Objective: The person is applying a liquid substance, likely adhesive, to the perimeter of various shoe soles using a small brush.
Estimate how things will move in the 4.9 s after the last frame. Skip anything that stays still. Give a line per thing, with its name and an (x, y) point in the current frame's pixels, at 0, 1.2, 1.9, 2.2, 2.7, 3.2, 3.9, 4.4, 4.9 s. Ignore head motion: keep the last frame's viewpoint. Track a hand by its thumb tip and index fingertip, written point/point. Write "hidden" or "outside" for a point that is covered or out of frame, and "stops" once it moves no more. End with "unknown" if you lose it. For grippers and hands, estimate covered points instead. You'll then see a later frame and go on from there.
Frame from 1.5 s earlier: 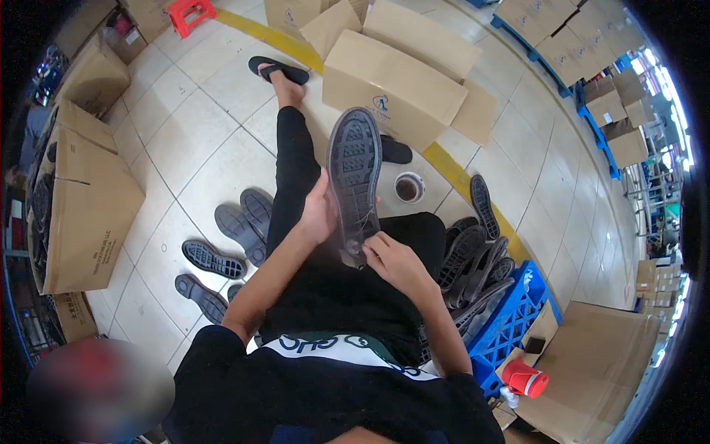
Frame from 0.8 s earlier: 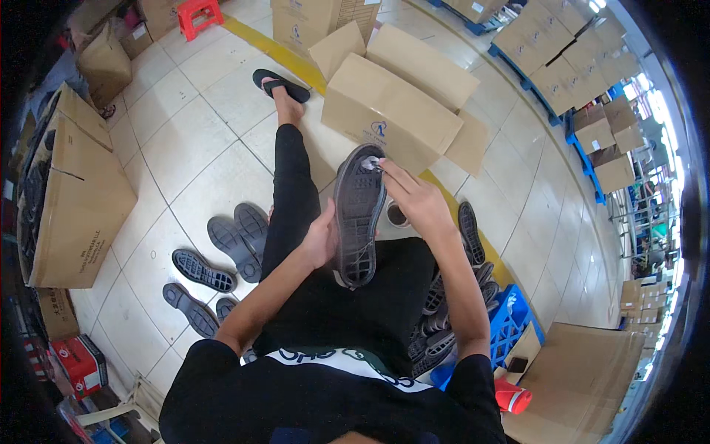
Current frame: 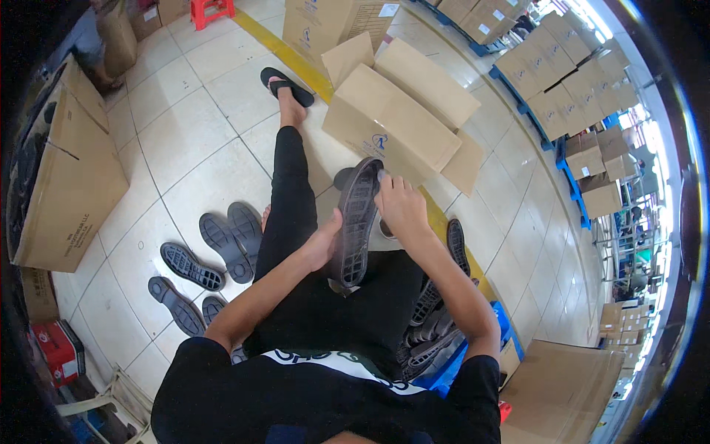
small glue brush: (382, 175) (341, 218) (346, 214) (361, 265) (347, 259) (353, 253) (424, 278) (434, 399) (370, 418)
dark rubber shoe sole: (356, 222) (346, 213) (345, 212) (340, 207) (337, 208) (334, 209) (351, 227) (438, 369) (384, 369)
left hand: (336, 207)/(361, 214) (318, 196)/(346, 200) (313, 196)/(344, 199) (312, 190)/(349, 194) (310, 191)/(346, 194) (310, 192)/(343, 198) (344, 206)/(360, 213) (448, 351)/(437, 363) (409, 359)/(406, 356)
right hand: (383, 195)/(388, 188) (354, 239)/(348, 225) (359, 239)/(353, 227) (371, 275)/(368, 267) (360, 273)/(354, 264) (360, 267)/(358, 258) (429, 288)/(427, 285) (431, 409)/(430, 404) (368, 426)/(368, 420)

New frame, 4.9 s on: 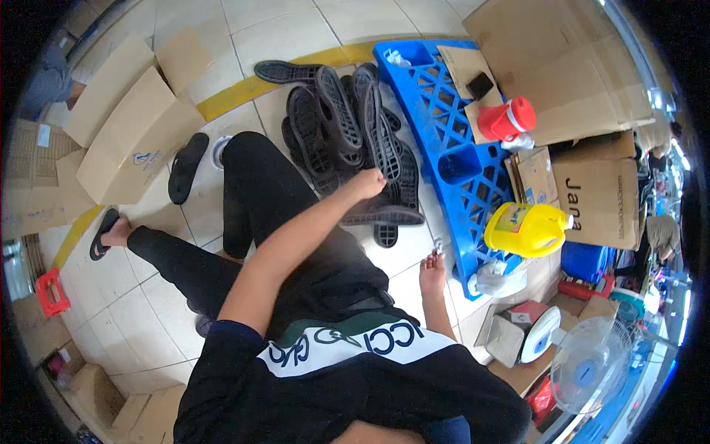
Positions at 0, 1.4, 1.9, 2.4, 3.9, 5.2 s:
small glue brush: (437, 249) (269, 129) (234, 150) (239, 147) (251, 133) (252, 132)
dark rubber shoe sole: (226, 364) (226, 364) (234, 360) (161, 356) (134, 252) (133, 246)
left hand: (384, 183)/(381, 182) (249, 317)/(255, 323) (255, 341)/(268, 343) (211, 362)/(209, 351) (192, 214)/(199, 208) (197, 209)/(200, 203)
right hand: (444, 255)/(437, 252) (272, 132)/(268, 139) (243, 140)/(243, 145) (239, 146)/(243, 144) (251, 128)/(255, 127) (251, 128)/(256, 127)

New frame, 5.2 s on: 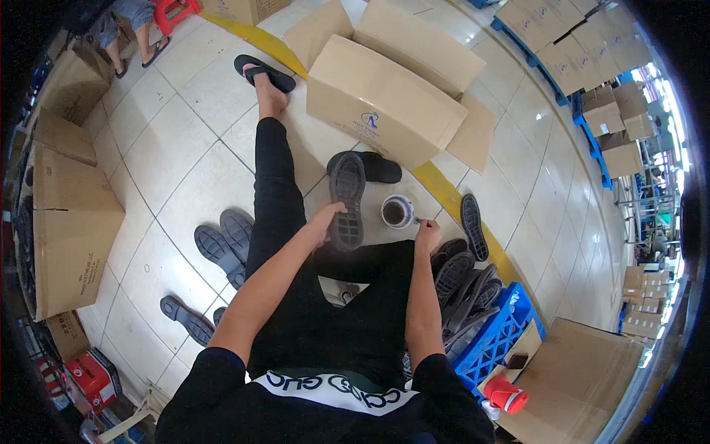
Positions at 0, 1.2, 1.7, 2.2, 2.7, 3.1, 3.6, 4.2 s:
small glue brush: (419, 221) (423, 208) (425, 204) (398, 208) (357, 271) (388, 240) (382, 166) (392, 159)
dark rubber shoe sole: (346, 201) (380, 215) (381, 232) (380, 233) (360, 216) (361, 212) (369, 224) (371, 229)
left hand: (346, 208)/(349, 205) (361, 209)/(384, 224) (357, 231)/(382, 234) (352, 220)/(383, 233) (329, 202)/(374, 213) (331, 200)/(374, 211) (341, 207)/(383, 223) (344, 210)/(386, 228)
right hand: (424, 219)/(424, 221) (437, 214)/(427, 215) (441, 211)/(428, 210) (411, 215)/(410, 214) (369, 275)/(370, 270) (400, 254)/(401, 247) (404, 191)/(396, 178) (414, 182)/(406, 173)

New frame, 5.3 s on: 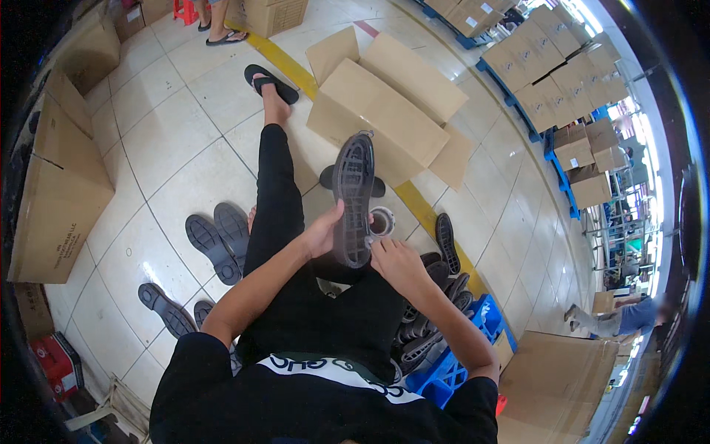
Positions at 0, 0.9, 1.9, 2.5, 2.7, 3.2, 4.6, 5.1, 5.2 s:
small glue brush: (369, 241) (352, 228) (362, 242) (407, 260) (445, 305) (428, 385) (422, 272) (427, 276) (419, 267)
dark rubber shoe sole: (354, 201) (351, 200) (345, 195) (348, 203) (362, 216) (456, 323) hidden hidden hidden
left hand: (340, 199)/(367, 205) (328, 191)/(362, 201) (324, 187)/(359, 199) (327, 190)/(355, 208) (344, 197)/(368, 223) (463, 308)/(456, 325) (205, 257)/(194, 258) (217, 253)/(221, 259) (205, 254)/(212, 256)
right hand: (375, 255)/(379, 247) (364, 250)/(358, 238) (374, 259)/(368, 249) (413, 275)/(415, 270) (447, 317)/(443, 316) (429, 393)/(424, 391) (433, 284)/(426, 283) (429, 283)/(422, 280) (421, 274)/(414, 271)

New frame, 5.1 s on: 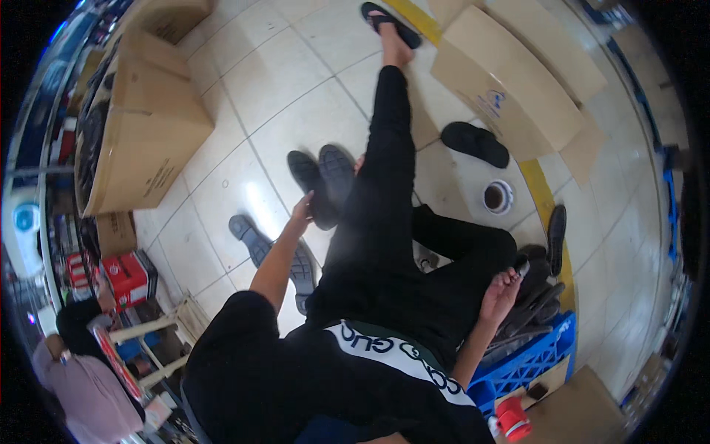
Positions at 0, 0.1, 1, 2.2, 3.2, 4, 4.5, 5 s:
small glue brush: (521, 270) (518, 257) (488, 197) (510, 210) (518, 200) (504, 153) (510, 154) (444, 192)
dark rubber shoe sole: (312, 190) (310, 188) (298, 162) (470, 174) (466, 171) (477, 199) (473, 204) (461, 186)
left hand: (313, 192)/(317, 197) (300, 192)/(308, 194) (276, 179)/(284, 168) (439, 178)/(445, 179) (442, 169)/(449, 176) (446, 166)/(467, 192) (446, 171)/(465, 196) (437, 152)/(463, 171)
right hand: (521, 278)/(516, 272) (517, 265)/(511, 259) (493, 194)/(493, 199) (515, 210)/(514, 215) (524, 203)/(522, 209) (511, 161)/(502, 163) (517, 161)/(507, 165) (457, 199)/(460, 198)

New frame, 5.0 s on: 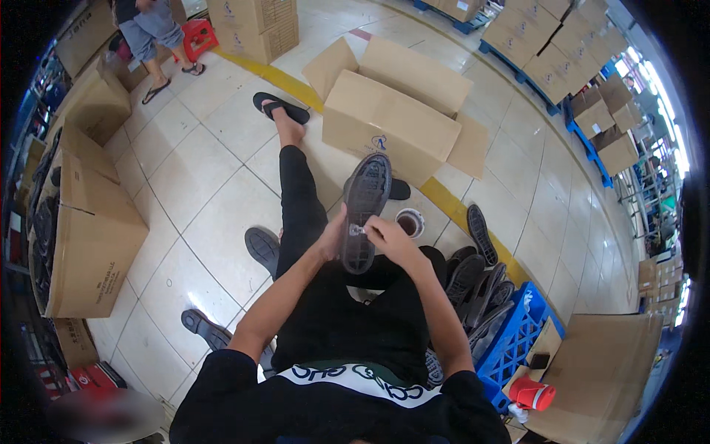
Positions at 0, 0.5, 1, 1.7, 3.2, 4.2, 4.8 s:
small glue brush: (358, 230) (376, 232) (391, 168) (396, 177) (354, 214) (377, 255) (475, 372)
dark rubber shoe sole: (364, 213) (360, 209) (370, 216) (369, 217) (358, 205) (354, 202) (480, 281)
left hand: (344, 202)/(371, 210) (337, 197)/(370, 206) (348, 205)/(377, 217) (353, 207)/(377, 221) (338, 200)/(364, 207) (332, 194)/(364, 204) (478, 256)/(476, 272)
right hand: (371, 232)/(373, 230) (385, 242)/(388, 238) (397, 181)/(400, 173) (395, 189)/(399, 186) (364, 234)/(361, 223) (386, 271)/(386, 263) (474, 376)/(471, 374)

